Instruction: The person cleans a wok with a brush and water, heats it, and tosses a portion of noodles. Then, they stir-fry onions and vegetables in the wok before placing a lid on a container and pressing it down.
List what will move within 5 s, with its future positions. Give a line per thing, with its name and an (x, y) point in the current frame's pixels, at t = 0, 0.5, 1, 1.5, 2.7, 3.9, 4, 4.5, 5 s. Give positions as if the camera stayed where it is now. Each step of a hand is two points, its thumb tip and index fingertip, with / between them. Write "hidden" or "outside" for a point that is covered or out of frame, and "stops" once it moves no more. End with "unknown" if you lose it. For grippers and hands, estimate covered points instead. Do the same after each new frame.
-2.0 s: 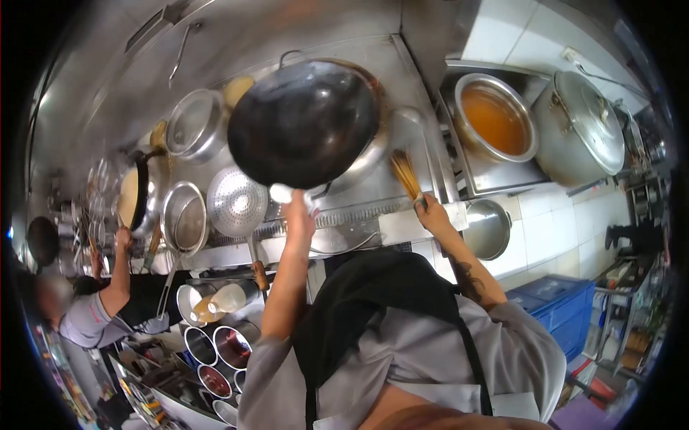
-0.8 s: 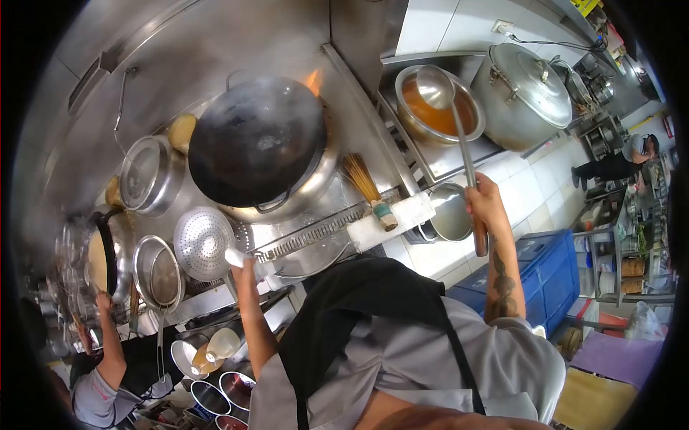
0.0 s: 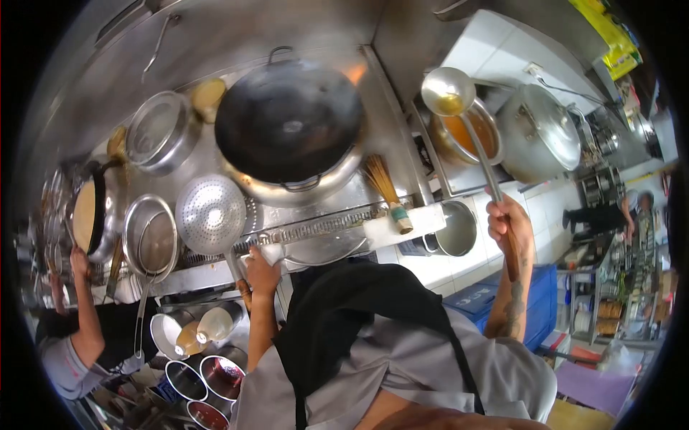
long steel ladle with wooden handle: (481, 156) (360, 126) (384, 150) (377, 164) (337, 155) (343, 201) (346, 209) (354, 213) (354, 221)
left hand: (276, 263)/(250, 245) (279, 278)/(261, 268) (384, 267)/(379, 257) (388, 261)/(381, 244) outside outside outside outside outside
right hand: (501, 202)/(489, 190) (385, 170)/(378, 159) (410, 183)/(407, 163) (415, 203)/(410, 181) (373, 169)/(367, 146) (361, 231)/(347, 210) (368, 241)/(355, 217) (381, 252)/(372, 232) (360, 256)/(347, 235)

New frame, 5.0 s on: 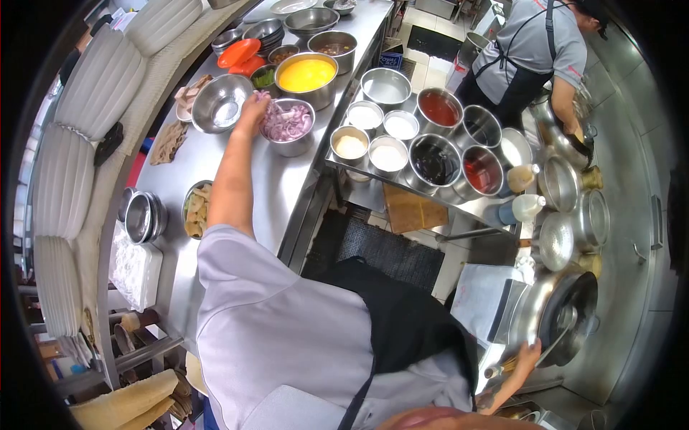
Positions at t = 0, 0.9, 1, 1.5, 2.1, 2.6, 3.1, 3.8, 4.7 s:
long steel ladle with wooden handle: (551, 346) (560, 343) (559, 346) (567, 370) (555, 344) (563, 344) (560, 347) (562, 348) (565, 353)
handful of chopped red onion: (261, 99) (492, 195) (526, 228) (575, 310) (568, 315) stops
small shallow steel bowl: (199, 210) (199, 210) (199, 210) (199, 210) (199, 210) (199, 210) (199, 210) (202, 208) (349, 205)
portion of mixed cut vegetables: (197, 211) (197, 211) (197, 211) (197, 211) (197, 211) (197, 211) (197, 211) (201, 208) (347, 203)
left hand: (269, 96)/(267, 96) (531, 222)/(533, 222) (566, 258)/(565, 258) (599, 324)/(602, 316) (609, 312)/(611, 310) (555, 287)/(555, 287) (392, 222)/(392, 220) (209, 217)/(213, 219) (322, 224)/(317, 221)
right hand: (525, 342)/(537, 338) (547, 358)/(557, 358) (546, 356)/(553, 357) (554, 373)/(558, 372) (530, 372)/(539, 368) (543, 365)/(546, 363) (542, 363)/(546, 360) (547, 361)/(546, 364) (555, 358)/(552, 364)

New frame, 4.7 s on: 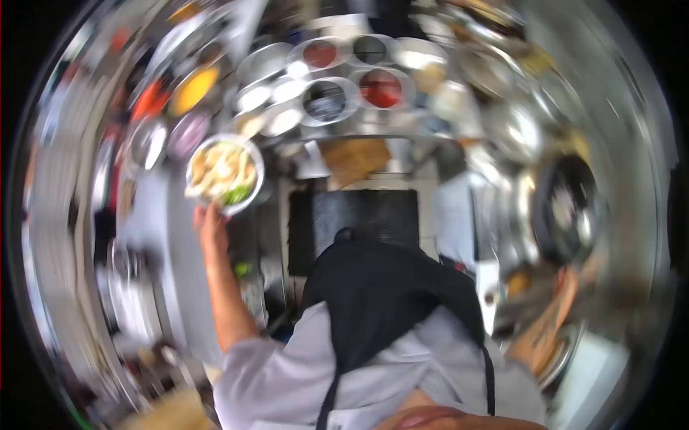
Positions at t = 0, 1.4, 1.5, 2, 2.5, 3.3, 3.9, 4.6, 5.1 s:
long steel ladle with wooden handle: (576, 253) (581, 250) (580, 245) (568, 229) (573, 229) (574, 258) (579, 270) (585, 264) (592, 259)
small shallow steel bowl: (225, 174) (536, 129) (536, 131) (541, 126) (541, 125) (541, 164) (600, 196) (613, 203) (607, 197)
portion of mixed cut vegetables: (222, 174) (518, 128) (518, 130) (520, 126) (519, 123) (515, 150) (580, 186) (565, 212) (565, 212)
left hand: (213, 200)/(211, 199) (505, 114)/(503, 113) (506, 114)/(505, 113) (512, 109)/(511, 109) (512, 108)/(512, 107) (515, 147)/(514, 147) (585, 184)/(581, 178) (596, 189)/(597, 194) (590, 186)/(587, 184)
right hand: (567, 262)/(566, 271) (563, 263)/(565, 264) (561, 253)/(562, 255) (548, 256)/(549, 252) (550, 256)/(551, 258) (551, 281)/(553, 282) (555, 290)/(553, 287) (564, 279)/(562, 276) (553, 292)/(558, 282)

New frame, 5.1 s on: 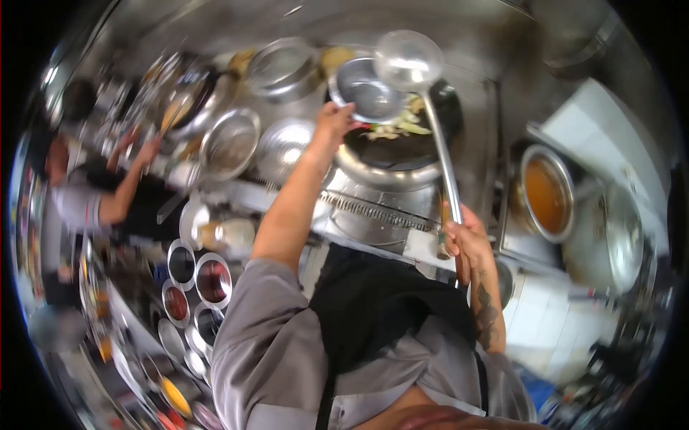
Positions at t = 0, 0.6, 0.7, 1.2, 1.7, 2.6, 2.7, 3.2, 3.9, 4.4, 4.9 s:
long steel ladle with wooden handle: (438, 140) (254, 228) (237, 254) (226, 285) (230, 284) (232, 287) (233, 287) (233, 285) (233, 296) (219, 302) (222, 302)
small shallow steel bowl: (367, 90) (192, 325) (209, 382) outside stops
left hand: (353, 103)/(352, 105) (209, 349)/(212, 347) (225, 393)/(226, 391) outside (284, 389)/(284, 389) (306, 380)/(306, 380) (307, 378)/(307, 379) (308, 370)/(308, 370) (313, 365)/(314, 364) (307, 366)/(309, 365) (306, 362)/(307, 361)
right hand: (449, 224)/(444, 205) (368, 274)/(343, 261) (347, 287)/(325, 276) (295, 295)/(281, 290) (295, 299)/(281, 292) (290, 301)/(279, 293) (289, 301)/(278, 294) (282, 298)/(271, 291) (267, 301)/(262, 298) (256, 307)/(251, 304) (260, 310)/(253, 308)

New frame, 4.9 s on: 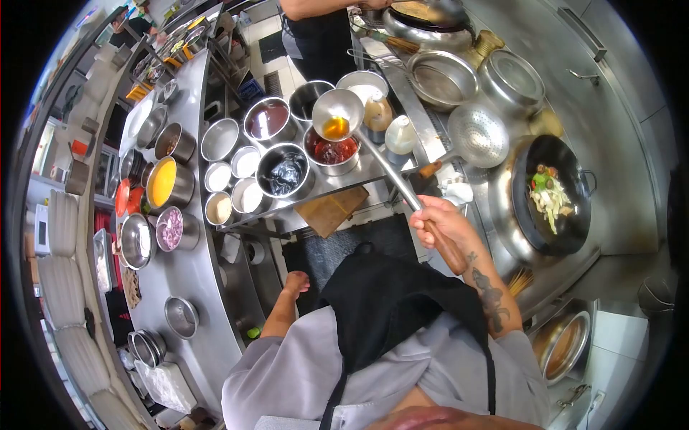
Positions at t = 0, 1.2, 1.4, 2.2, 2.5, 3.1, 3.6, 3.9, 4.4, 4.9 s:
long steel ladle with wooden handle: (386, 170) (568, 245) (567, 243) (568, 241) (572, 243) (580, 249) (587, 203) (561, 116) (534, 88) (583, 143)
left hand: (307, 274)/(307, 274) (316, 272)/(318, 275) (320, 262)/(323, 268) (325, 265)/(327, 271) (324, 270)/(326, 275) (342, 268)/(341, 272) (357, 235)/(358, 235) (353, 225)/(354, 225) (326, 243)/(326, 241) (373, 215)/(367, 218)
right hand: (418, 214)/(406, 204) (569, 270)/(560, 260) (570, 266)/(560, 257) (569, 267)/(561, 258) (571, 273)/(564, 262) (557, 280)/(566, 271) (572, 228)/(572, 221) (556, 129)/(554, 130) (540, 88)/(541, 90) (593, 161)/(581, 151)

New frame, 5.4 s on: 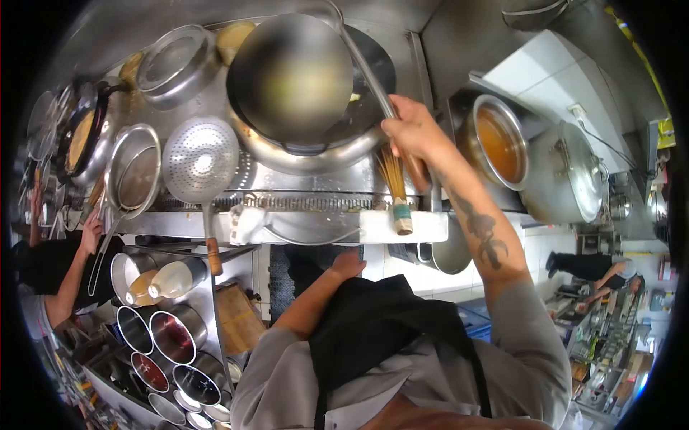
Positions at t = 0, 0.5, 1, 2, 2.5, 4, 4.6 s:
long steel ladle with wooden handle: (371, 84) (408, 178) (373, 100) (162, 60) (248, 30) (427, 205) (382, 281)
left hand: (366, 263)/(356, 249) (385, 239)/(390, 221) (369, 258)/(371, 241) (271, 316)/(266, 317) (266, 286)/(263, 286) (339, 325)/(335, 325) (310, 417)/(311, 415)
right hand: (384, 124)/(378, 110) (416, 232)/(420, 211) (394, 166)/(395, 147) (168, 60)/(170, 57) (281, 25)/(269, 35) (424, 235)/(430, 219) (355, 323)/(349, 316)

